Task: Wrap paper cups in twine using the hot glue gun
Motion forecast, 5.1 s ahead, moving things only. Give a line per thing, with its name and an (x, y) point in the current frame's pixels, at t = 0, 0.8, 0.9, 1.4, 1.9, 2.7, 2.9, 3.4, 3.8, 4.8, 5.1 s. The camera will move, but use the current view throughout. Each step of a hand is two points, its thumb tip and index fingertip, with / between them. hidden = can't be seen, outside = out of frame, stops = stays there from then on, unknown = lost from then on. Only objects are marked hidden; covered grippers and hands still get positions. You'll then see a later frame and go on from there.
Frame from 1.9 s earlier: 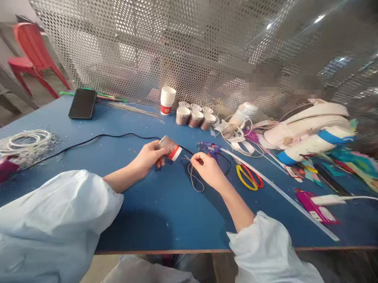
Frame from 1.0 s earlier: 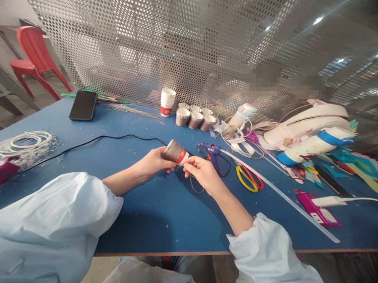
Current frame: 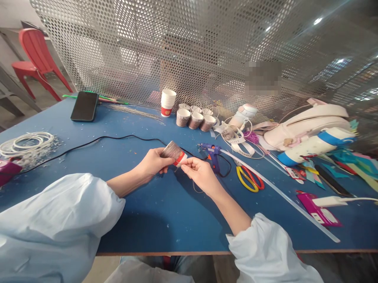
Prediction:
twine-wrapped red and white paper cup: (175, 153) (142, 125) (154, 132) (169, 152) (173, 157) (174, 167) (174, 170) (173, 172) (173, 171) (174, 165) (174, 165)
length of twine: (196, 185) (171, 148) (162, 153) (161, 145) (160, 148) (163, 150) stops
left hand: (175, 160)/(174, 159) (146, 131)/(142, 130) (156, 137)/(152, 136) (172, 162)/(171, 160) (177, 169)/(174, 167) (174, 174)/(174, 173) (175, 175)/(173, 175) (177, 176)/(173, 176) (175, 178)/(174, 176) (181, 178)/(176, 176) (178, 174)/(176, 172)

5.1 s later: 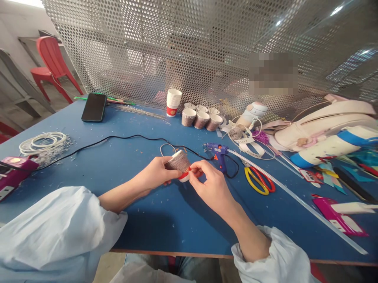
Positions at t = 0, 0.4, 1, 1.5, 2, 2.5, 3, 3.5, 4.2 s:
twine-wrapped red and white paper cup: (180, 165) (178, 165) (172, 149) (170, 146) (170, 150) (172, 151) (173, 153) stops
blue hot glue gun: (219, 152) (219, 152) (219, 152) (219, 152) (215, 151) (203, 171) (199, 174) (201, 175) (206, 174)
length of twine: (168, 149) (168, 149) (174, 173) (172, 170) (174, 170) (176, 172) stops
left hand: (184, 174)/(181, 172) (183, 175)/(182, 172) (176, 160)/(176, 155) (174, 154)/(171, 152) (175, 157)/(173, 155) (177, 160)/(175, 158) (177, 164)/(178, 160) (175, 166)/(179, 161) (175, 167)/(181, 160)
right hand: (193, 172)/(190, 172) (190, 172)/(190, 172) (184, 193)/(180, 186) (229, 171)/(232, 167) (213, 154)/(213, 154) (199, 175)/(202, 176) (195, 177)/(201, 180) (196, 178)/(203, 181) (200, 177)/(206, 181)

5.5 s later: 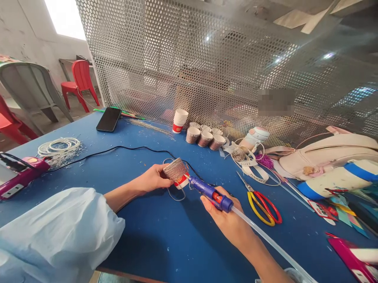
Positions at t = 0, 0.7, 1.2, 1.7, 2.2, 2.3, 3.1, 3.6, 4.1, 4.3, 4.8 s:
twine-wrapped red and white paper cup: (178, 173) (175, 167) (171, 164) (172, 164) (171, 162) (170, 161) (172, 164) (167, 155) (170, 158) (171, 159) (171, 165)
blue hot glue gun: (210, 193) (220, 174) (210, 182) (200, 181) (218, 161) (213, 155) (187, 167) (187, 164) (201, 154) (200, 155) (201, 159)
length of twine: (177, 192) (175, 188) (174, 186) (174, 186) (173, 185) (173, 184) (174, 185) (173, 179) (174, 179) stops
left hand: (175, 185)/(180, 177) (176, 176)/(174, 174) (173, 172)/(173, 169) (173, 173)/(172, 170) (172, 171)/(170, 169) (171, 170)/(170, 167) (172, 172)/(171, 169) (170, 163)/(166, 160) (173, 164)/(170, 161) (173, 165)/(171, 162) (174, 171)/(171, 168)
right hand: (203, 198)/(208, 203) (216, 173)/(217, 178) (223, 189)/(231, 210) (209, 192)/(200, 179) (220, 163)/(217, 158) (218, 158)/(212, 156) (194, 168)/(194, 164) (193, 169)/(190, 163) (204, 159)/(202, 159) (203, 159)/(202, 159) (198, 168)/(198, 171)

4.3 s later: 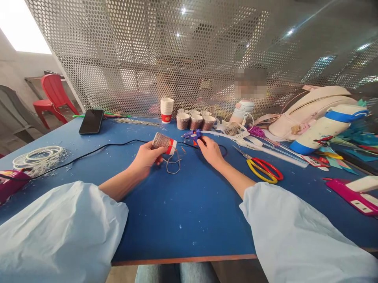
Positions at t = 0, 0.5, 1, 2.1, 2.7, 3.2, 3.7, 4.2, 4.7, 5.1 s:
twine-wrapped red and white paper cup: (165, 144) (166, 150) (170, 151) (174, 157) (175, 157) (175, 156) (176, 156) (179, 159) (180, 164) (180, 164)
length of twine: (174, 164) (174, 165) (178, 167) (183, 157) (183, 156) (184, 155) (186, 154) (189, 154) (167, 151) (168, 151)
left hand: (169, 149)/(166, 147) (170, 154)/(167, 153) (174, 160)/(173, 157) (177, 164)/(175, 164) (178, 165)/(176, 165) (176, 167)/(176, 164) (176, 163)/(175, 162) (178, 163)/(178, 161) (181, 169)/(179, 166) (184, 174)/(179, 169)
right hand: (198, 141)/(197, 141) (194, 147)/(195, 151) (179, 159)/(183, 153) (184, 155)/(183, 159) (185, 154)/(184, 158) (185, 154)/(184, 158) (188, 154)/(185, 155) (193, 154)/(190, 154) (190, 163)/(189, 169) (193, 165)/(193, 171)

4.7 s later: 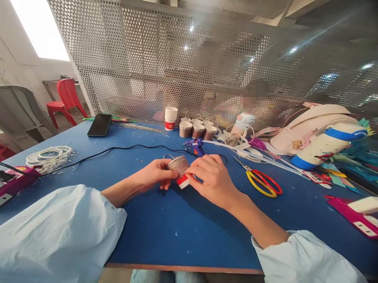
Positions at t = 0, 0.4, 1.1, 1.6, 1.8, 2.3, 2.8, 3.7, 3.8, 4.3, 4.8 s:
length of twine: (169, 157) (169, 158) (169, 158) (190, 178) (192, 179) (191, 178) (191, 178) (187, 171) (187, 171) (187, 172) (189, 167)
right hand: (190, 171)/(189, 177) (192, 172)/(192, 179) (189, 172)/(189, 179) (194, 172)/(182, 175) (194, 171)/(183, 174) (198, 168)/(187, 169) (194, 166)/(188, 165) (190, 172)/(189, 176) (190, 172)/(189, 178) (188, 170)/(187, 177) (192, 167)/(191, 171)

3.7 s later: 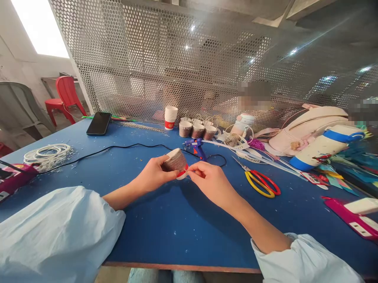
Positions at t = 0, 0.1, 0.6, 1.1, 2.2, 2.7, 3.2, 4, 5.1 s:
twine-wrapped red and white paper cup: (177, 164) (177, 164) (178, 167) (179, 167) (177, 167) (176, 166) (177, 167) (177, 165) (169, 155)
blue hot glue gun: (196, 145) (196, 145) (196, 145) (196, 145) (196, 145) (196, 145) (196, 145) (196, 145) (210, 151)
length of twine: (187, 171) (186, 171) (186, 172) (188, 167) (189, 184) (189, 185) (191, 184) (189, 176) (182, 168)
left hand: (181, 173)/(180, 170) (181, 173)/(179, 171) (183, 177)/(178, 175) (180, 175)/(179, 173) (181, 170)/(179, 170) (180, 169)/(175, 170) (180, 171)/(180, 168) (173, 172)/(176, 169) (168, 162)/(168, 159)
right hand: (189, 171)/(188, 176) (189, 172)/(188, 177) (188, 169)/(187, 176) (191, 167)/(190, 171) (196, 168)/(183, 170) (193, 169)/(179, 170) (194, 171)/(183, 171) (209, 156)/(206, 152) (206, 160)/(204, 157)

